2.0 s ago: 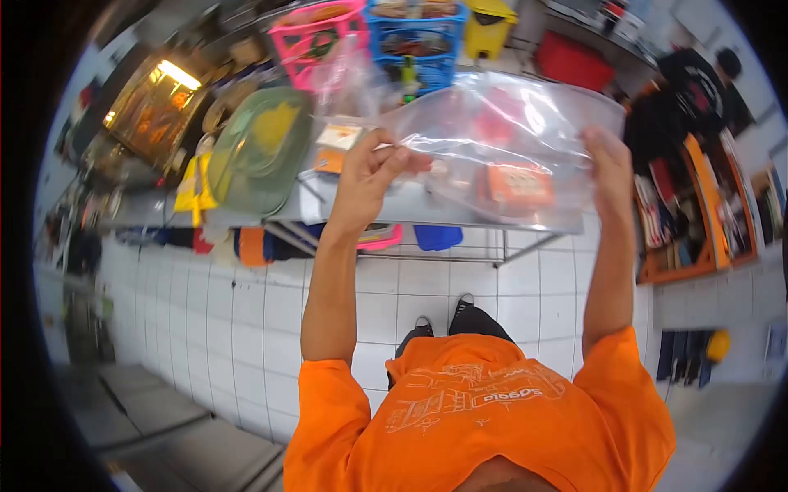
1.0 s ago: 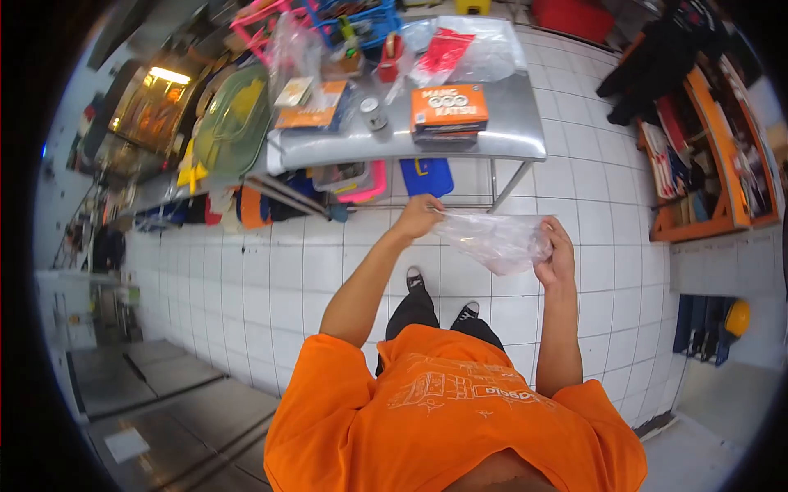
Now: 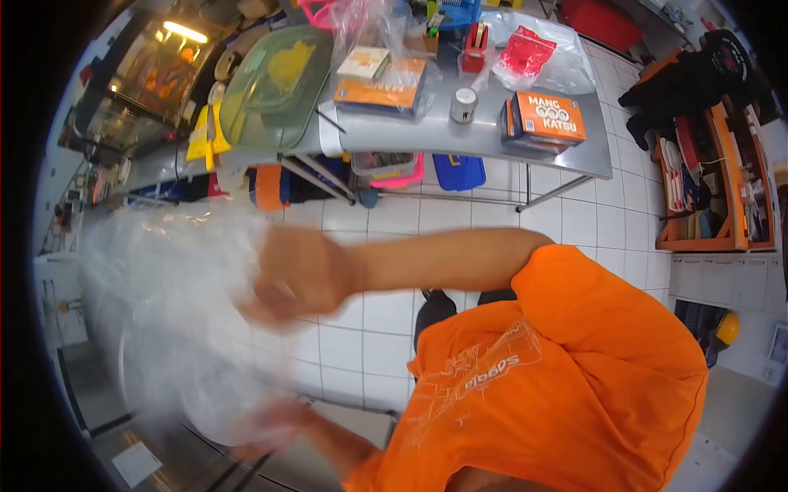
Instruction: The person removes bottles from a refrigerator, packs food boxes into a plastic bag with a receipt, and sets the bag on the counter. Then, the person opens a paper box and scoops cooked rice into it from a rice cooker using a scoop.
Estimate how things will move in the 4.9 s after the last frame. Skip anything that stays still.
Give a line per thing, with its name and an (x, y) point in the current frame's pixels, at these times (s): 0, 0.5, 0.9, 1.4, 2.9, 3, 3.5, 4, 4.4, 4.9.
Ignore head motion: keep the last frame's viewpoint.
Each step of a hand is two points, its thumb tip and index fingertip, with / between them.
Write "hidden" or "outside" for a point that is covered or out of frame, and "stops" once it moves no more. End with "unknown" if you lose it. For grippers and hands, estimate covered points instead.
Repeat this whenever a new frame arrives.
clear plastic bag: (185, 314) (365, 327) outside (534, 28) (534, 32) (533, 34) (537, 36) (534, 36) (543, 17) outside
clear disposable plastic glove: hidden (511, 69) (515, 69) (529, 75) (534, 76) (536, 80) (556, 71) (576, 49) (555, 85) (532, 37)
bunch of clear disposable plastic gloves: hidden hidden hidden hidden hidden hidden hidden (564, 41) (546, 71) (528, 27)
left hand: (278, 337)/(282, 346) (327, 306)/(321, 308) (492, 39)/(485, 22) (529, 73)/(523, 71) (533, 78)/(530, 71) (528, 80)/(528, 75) (524, 77)/(531, 73) (519, 80)/(520, 71) (539, 53)/(531, 47) (525, 32)/(518, 33)
right hand: (290, 275)/(284, 271) (519, 74)/(517, 70) (526, 71)/(525, 73) (534, 69)/(530, 69) (539, 73)/(536, 71) (542, 75)/(539, 71) (561, 75)/(557, 70) (594, 49)/(594, 48) (563, 66)/(562, 63) (542, 42)/(545, 28)

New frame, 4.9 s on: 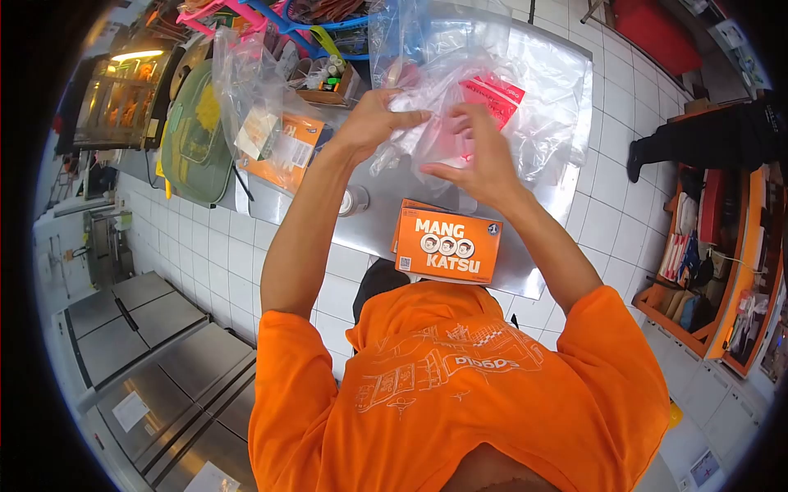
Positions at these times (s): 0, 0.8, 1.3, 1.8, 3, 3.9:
clear plastic bag: (404, 43) (398, 42) (413, 53) (373, 74) (287, 322) (277, 340)
clear disposable plastic glove: (441, 123) (473, 141) (522, 146) (546, 139) (295, 308) hidden
bunch of clear disposable plastic gloves: (416, 121) (433, 137) (425, 152) (412, 164) stops
left hand: (427, 116)/(426, 107) (412, 116)/(411, 113) (390, 130)/(382, 118) (333, 28)/outside (247, 351)/(241, 328) (261, 333)/(255, 319)
right hand: (449, 141)/(465, 110) (485, 113)/(478, 103) (552, 134)/(545, 117) (581, 141)/(583, 126) (300, 321)/(296, 306) (300, 355)/(299, 349)

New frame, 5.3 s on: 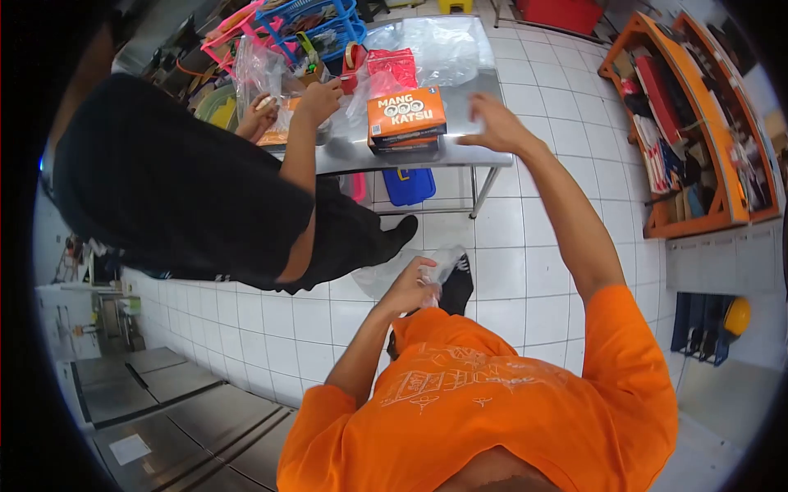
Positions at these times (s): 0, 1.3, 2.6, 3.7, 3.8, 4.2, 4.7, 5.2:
clear plastic bag: (406, 271) (488, 61) (469, 90) (464, 63) (474, 54) (472, 85) (475, 90) (477, 69)
orange and blue Mang Katsu food box: (406, 113) (407, 64) (474, 99) stops
orange and blue Mang Katsu food box: (404, 141) (404, 141) (404, 141) (404, 141) (404, 141) (393, 144) (395, 145) (391, 82)
left hand: (438, 288)/(437, 263) (490, 86)/(479, 86) (469, 115)/(428, 135) (469, 97)/(445, 84) (484, 82)/(458, 69) (513, 92)/(497, 79) (506, 104)/(491, 92) (469, 97)/(452, 98)
right hand: (462, 142)/(476, 123) (416, 58)/(390, 58) (488, 98)/(461, 94) (477, 37)/(456, 33) (481, 26)/(459, 22) (400, 147)/(381, 120) (417, 142)/(382, 139) (427, 59)/(387, 53)

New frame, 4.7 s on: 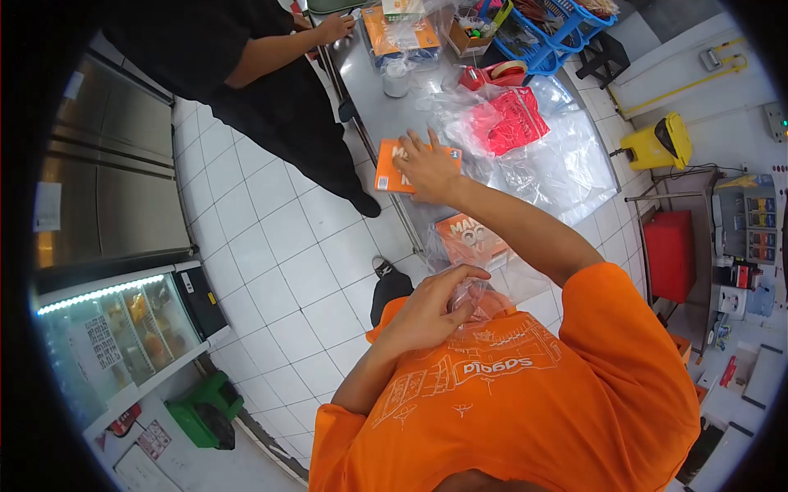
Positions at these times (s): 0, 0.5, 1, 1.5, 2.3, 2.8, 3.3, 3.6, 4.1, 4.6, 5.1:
clear plastic bag: (478, 256) (506, 251) (513, 257) (494, 239) (520, 256) (535, 249) (497, 239) (512, 238) (522, 227) (539, 218) (558, 228)
orange and blue Mang Katsu food box: (416, 166) (472, 145) (504, 237) (485, 245) (493, 229) (493, 229) (493, 229) (493, 229) (497, 223) (500, 223) (495, 229)
white paper receipt: hidden hidden (483, 191) (483, 191) (483, 191) (490, 209) (480, 234) (498, 229) (528, 220) (536, 214) (545, 221)
left hand: (469, 302)/(482, 277) (450, 262)/(445, 240) (485, 254)/(446, 219) (490, 269)/(482, 238) (505, 310)/(505, 278) (489, 262)/(453, 241) (447, 263)/(437, 252) (501, 229)/(494, 220) (507, 226)/(490, 221) (529, 213)/(496, 214) (494, 282)/(487, 255)
right hand: (418, 194)/(404, 156) (495, 184)/(488, 126) (530, 256)/(515, 231) (521, 256)/(507, 232) (482, 147)/(483, 134) (509, 216)/(484, 205) (494, 228)/(480, 221) (496, 232)/(477, 216) (570, 209)/(555, 198) (591, 205)/(583, 201) (601, 207)/(602, 199)

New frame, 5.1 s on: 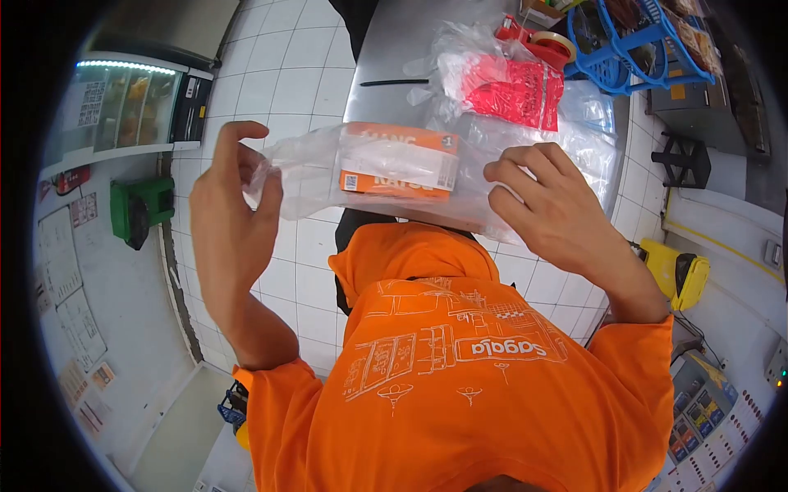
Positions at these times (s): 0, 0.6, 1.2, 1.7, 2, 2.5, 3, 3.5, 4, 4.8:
clear plastic bag: (388, 170) (353, 147) (417, 177) (427, 210) (508, 182) (392, 158) (379, 145) (381, 163) (388, 178) (398, 174)
orange and blue Mang Katsu food box: hidden hidden hidden (475, 182) (536, 207) (436, 149) (381, 123) hidden hidden hidden
orange and blue Mang Katsu food box: (398, 161) (398, 161) (414, 175) (427, 216) (494, 172) (398, 149) (387, 149) (388, 148) (389, 161) (405, 173)
white paper receipt: (398, 161) (417, 171) (430, 178) (429, 247) (417, 191) (405, 137) (403, 150) (390, 155) (399, 166) (420, 159)
left hand: (266, 173)/(264, 132) (350, 188)/(300, 87) (399, 148)/(403, 147) (424, 185)/(388, 196) (431, 62)/(383, 37) (376, 170)/(361, 165) (361, 193)/(367, 164) (375, 189)/(371, 159) (364, 198)/(374, 176) (378, 182)/(391, 178)
right hand: (505, 211)/(511, 200) (368, 161)/(352, 152) (353, 250)/(353, 230) (489, 152)/(459, 149) (620, 185)/(588, 157) outside outside (407, 159)/(407, 155) (404, 191)/(402, 186) (375, 212)/(377, 200)

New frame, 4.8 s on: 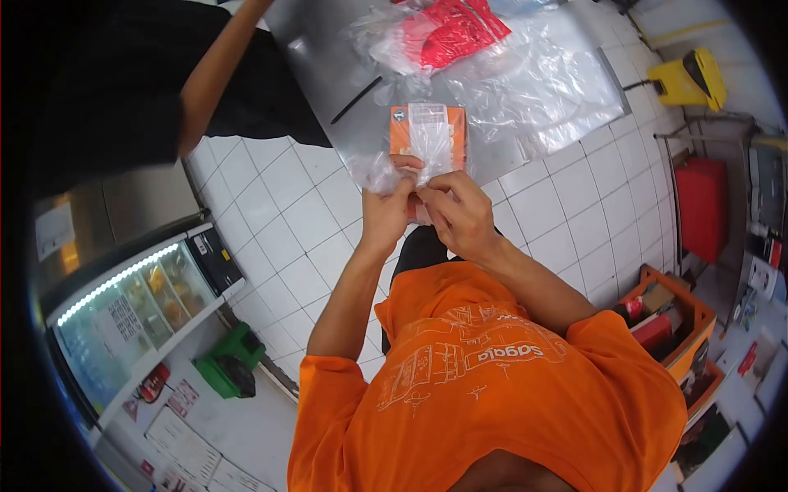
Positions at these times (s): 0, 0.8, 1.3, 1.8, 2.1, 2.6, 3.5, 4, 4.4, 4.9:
clear plastic bag: (421, 157) (420, 168) (420, 166) (419, 167) (423, 169) (426, 161) (605, 425) (617, 449) (648, 429) (650, 416)
orange and blue Mang Katsu food box: (427, 148) (427, 148) (427, 148) (427, 148) (427, 148) (427, 143) (601, 408) (616, 446) (647, 426) (647, 412)
white paper receipt: (428, 130) (428, 130) (428, 130) (428, 130) (428, 130) (432, 135) (599, 408) (613, 447) (648, 425) (648, 412)
left hand: (410, 177)/(418, 166) (413, 179)/(423, 171) (412, 179)/(422, 171) (412, 177)/(421, 172) (417, 188)/(424, 176) (439, 197)/(436, 180) (608, 430)/(600, 422) (618, 461)/(620, 460) (655, 429)/(658, 433) (659, 408)/(652, 404)
right hand: (428, 202)/(422, 190) (438, 177)/(436, 171) (436, 176)/(433, 170) (446, 168)/(444, 166) (490, 157)/(496, 140) (450, 194)/(450, 184) (598, 410)/(597, 395) (608, 448)/(607, 438) (640, 428)/(639, 421) (647, 426)/(640, 425)

